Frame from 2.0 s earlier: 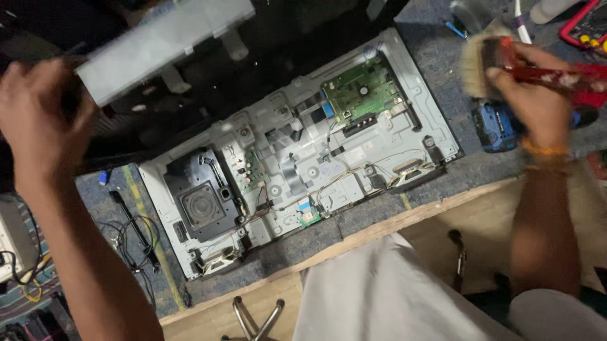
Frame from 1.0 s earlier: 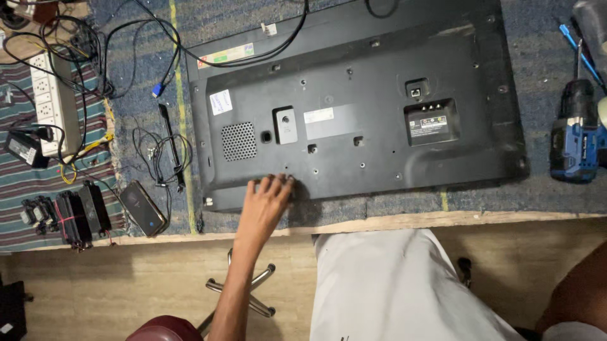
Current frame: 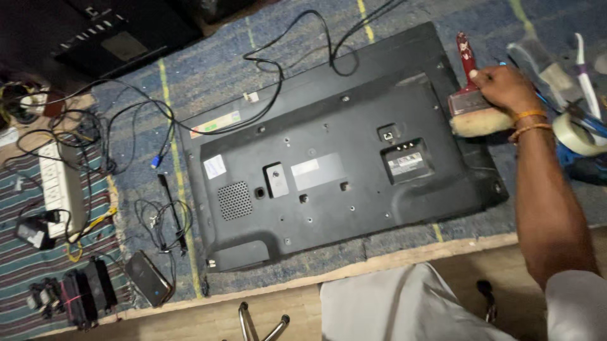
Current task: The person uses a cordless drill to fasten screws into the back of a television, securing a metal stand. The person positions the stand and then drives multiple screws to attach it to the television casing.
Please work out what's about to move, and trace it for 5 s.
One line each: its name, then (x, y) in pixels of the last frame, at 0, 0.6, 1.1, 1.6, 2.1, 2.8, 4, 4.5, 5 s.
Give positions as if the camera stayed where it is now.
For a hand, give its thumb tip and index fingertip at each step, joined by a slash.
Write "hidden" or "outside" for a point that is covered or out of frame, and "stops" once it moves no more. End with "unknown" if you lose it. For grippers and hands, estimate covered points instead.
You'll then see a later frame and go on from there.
black TV back cover: (337, 161) (337, 161) (337, 161) (319, 170) (331, 159) (313, 169) (331, 155) stops
red-handled paintbrush: (472, 99) outside (388, 11) stops
grey remote control: hidden hidden hidden (520, 81) (520, 81) (520, 81) (522, 65) (486, 45) (470, 48)
white and purple toothbrush: (582, 71) (582, 71) (582, 71) (582, 71) (582, 71) (582, 71) (582, 71) (570, 75) (503, 26)
left hand: (389, 300)/(382, 281) (368, 275)/(362, 257) (347, 220)/(339, 206) (333, 193)/(320, 173) (334, 193)/(329, 184) (328, 188)/(322, 190) (522, 114)/(539, 88) (473, 84)/(486, 68) (492, 112)/(488, 102)
right hand: (471, 79)/(476, 81) outside (372, 123)/(373, 123) (332, 201)/(335, 173) (341, 190)/(344, 184) (436, 113)/(446, 98) (542, 111)/(545, 101) (560, 95)/(562, 91) (555, 85)/(547, 77)

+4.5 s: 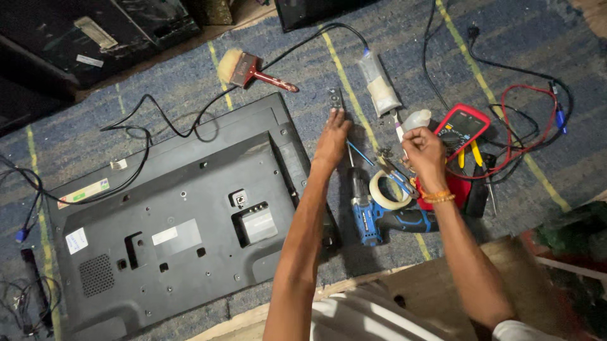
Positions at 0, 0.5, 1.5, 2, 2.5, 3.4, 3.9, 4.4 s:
grey remote control: (336, 102) (323, 108) stops
white and purple toothbrush: (399, 131) (348, 88) stops
blue-handled pliers: (396, 176) (396, 176) (394, 178) (392, 193) stops
handful of small black screws: hidden hidden hidden hidden hidden (357, 177) (354, 185) (323, 215)
left hand: (340, 132)/(348, 118) (350, 161)/(346, 152) (377, 187)/(369, 169) (376, 199)/(379, 185) (382, 197)/(380, 184) (350, 161)/(362, 160) (348, 171)/(360, 170) (320, 195)/(329, 198)
right hand: (404, 144)/(405, 140) (401, 134)/(395, 127) (389, 185)/(389, 168) (381, 167)/(372, 156) (393, 168)/(380, 159) (370, 146)/(371, 140) (367, 136)/(367, 134) (396, 238)/(384, 209)

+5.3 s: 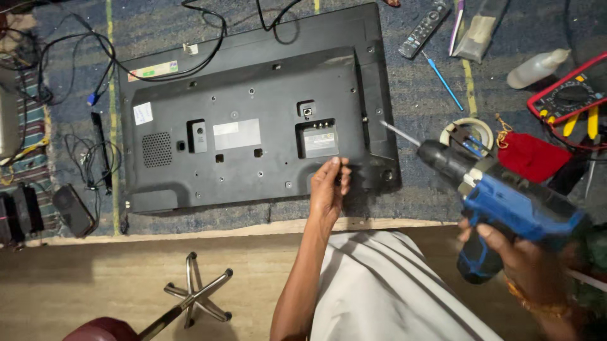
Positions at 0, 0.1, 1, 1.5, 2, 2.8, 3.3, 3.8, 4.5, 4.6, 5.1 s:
blue and black cordless drill: (507, 201) (503, 223) (456, 293) (440, 307) (457, 307) (443, 254) (437, 220) (441, 213) (434, 199) (430, 211) (436, 248)
handful of small black screws: (338, 180) (332, 188) (350, 193) (358, 197) (365, 192) (327, 184) (320, 173) (321, 171) (336, 169) (336, 166) (350, 155)
left hand: (336, 160)/(345, 162) (331, 169)/(341, 171) (349, 169)/(359, 174) (361, 172)/(372, 180) (369, 172)/(383, 179) (343, 179)/(353, 182) (336, 168)/(345, 168) (339, 168)/(348, 168) (351, 164)/(361, 163) (349, 161)/(360, 159) (355, 141)/(368, 136)
right hand: (484, 234)/(476, 222) (476, 254)/(473, 236) (435, 320)/(441, 307) (440, 330)/(455, 308) (420, 306)/(437, 287) (429, 286)/(453, 257) (437, 261)/(461, 235) (435, 258)/(456, 237) (431, 239)/(448, 213) (421, 247)/(440, 205) (396, 271)/(437, 237)

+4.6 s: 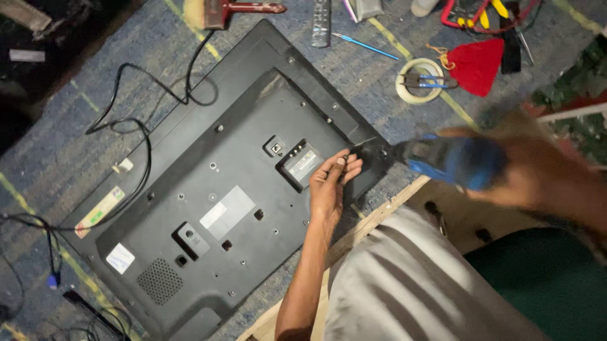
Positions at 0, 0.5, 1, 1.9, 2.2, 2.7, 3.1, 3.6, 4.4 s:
blue and black cordless drill: (451, 158) (487, 188) (492, 196) (487, 196) (478, 200) (426, 117) (412, 98) (378, 58) (443, 145)
handful of small black screws: (332, 172) (337, 155) (339, 153) (332, 149) (332, 148) (329, 158) (332, 158) (343, 161) (314, 146)
left hand: (341, 160)/(347, 152) (334, 141)/(341, 129) (340, 138)/(345, 128) (346, 136)/(350, 127) (349, 136)/(352, 126) (320, 147)/(332, 138) (324, 145)/(336, 136) (343, 142)/(354, 138) (314, 128)/(317, 125)
right hand: (458, 191)/(446, 145) (459, 227)/(468, 174) (460, 234)/(470, 184) (463, 228)/(468, 191) (471, 223)/(469, 172) (424, 152)/(425, 131) (412, 133)/(408, 100) (396, 90)/(404, 79) (422, 180)/(426, 143)

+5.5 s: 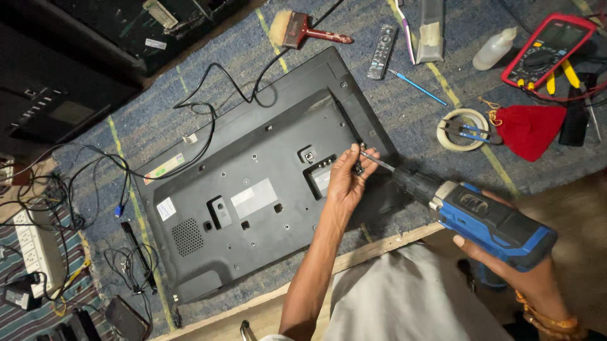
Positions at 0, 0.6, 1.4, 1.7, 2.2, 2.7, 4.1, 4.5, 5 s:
blue and black cordless drill: (486, 220) (438, 155) (411, 92) (406, 80) (390, 115) (444, 216) (401, 76) (408, 66) (408, 41)
handful of small black screws: (358, 168) (350, 187) (345, 189) (340, 190) (333, 181) (330, 175) (339, 186) (334, 180) (336, 182)
left hand: (353, 147)/(361, 150) (348, 169)/(358, 168) (345, 175)/(355, 174) (340, 177)/(350, 175) (330, 167)/(341, 164) (319, 157)/(334, 158) (339, 169)/(350, 174) (337, 165)/(347, 163) (341, 168)/(350, 168)
right hand: (462, 244)/(472, 206) (421, 186)/(426, 164) (417, 129)/(417, 111) (422, 114)/(424, 99) (396, 147)/(393, 103) (421, 245)/(431, 200) (390, 108)/(392, 89) (405, 100)/(407, 80) (420, 76)/(428, 55)

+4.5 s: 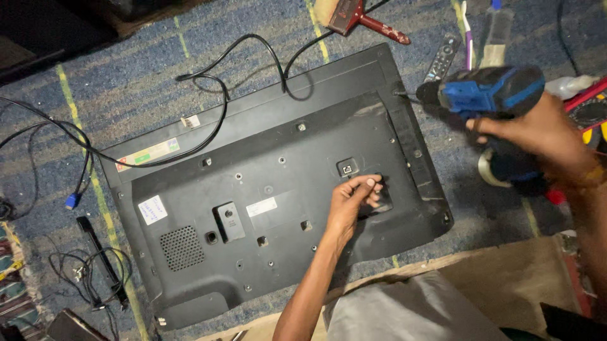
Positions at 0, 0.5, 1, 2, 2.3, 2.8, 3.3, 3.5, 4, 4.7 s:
blue and black cordless drill: (484, 93) (470, 60) (484, 86) (482, 76) (481, 75) (461, 27) (453, 40) (448, 121) (345, 198) (338, 220)
handful of small black screws: (363, 196) (364, 197) (367, 195) (355, 201) (358, 200) (377, 198) (376, 199) (356, 205) (326, 216) hidden
left hand: (371, 181)/(379, 179) (373, 184)/(381, 185) (370, 183)/(380, 183) (355, 186)/(366, 187) (359, 185)/(368, 186) (379, 185)/(389, 186) (379, 190)/(387, 183) (356, 192)/(366, 189) (323, 206)/(326, 200) (240, 268)/(258, 275)
right hand: (471, 129)/(476, 107) (476, 100)/(485, 79) (476, 120)/(483, 98) (473, 113)/(484, 102) (476, 111)/(486, 99) (472, 64)/(473, 51) (459, 76)/(461, 53) (447, 144)/(452, 90) (373, 199)/(342, 180) (261, 290)/(250, 282)

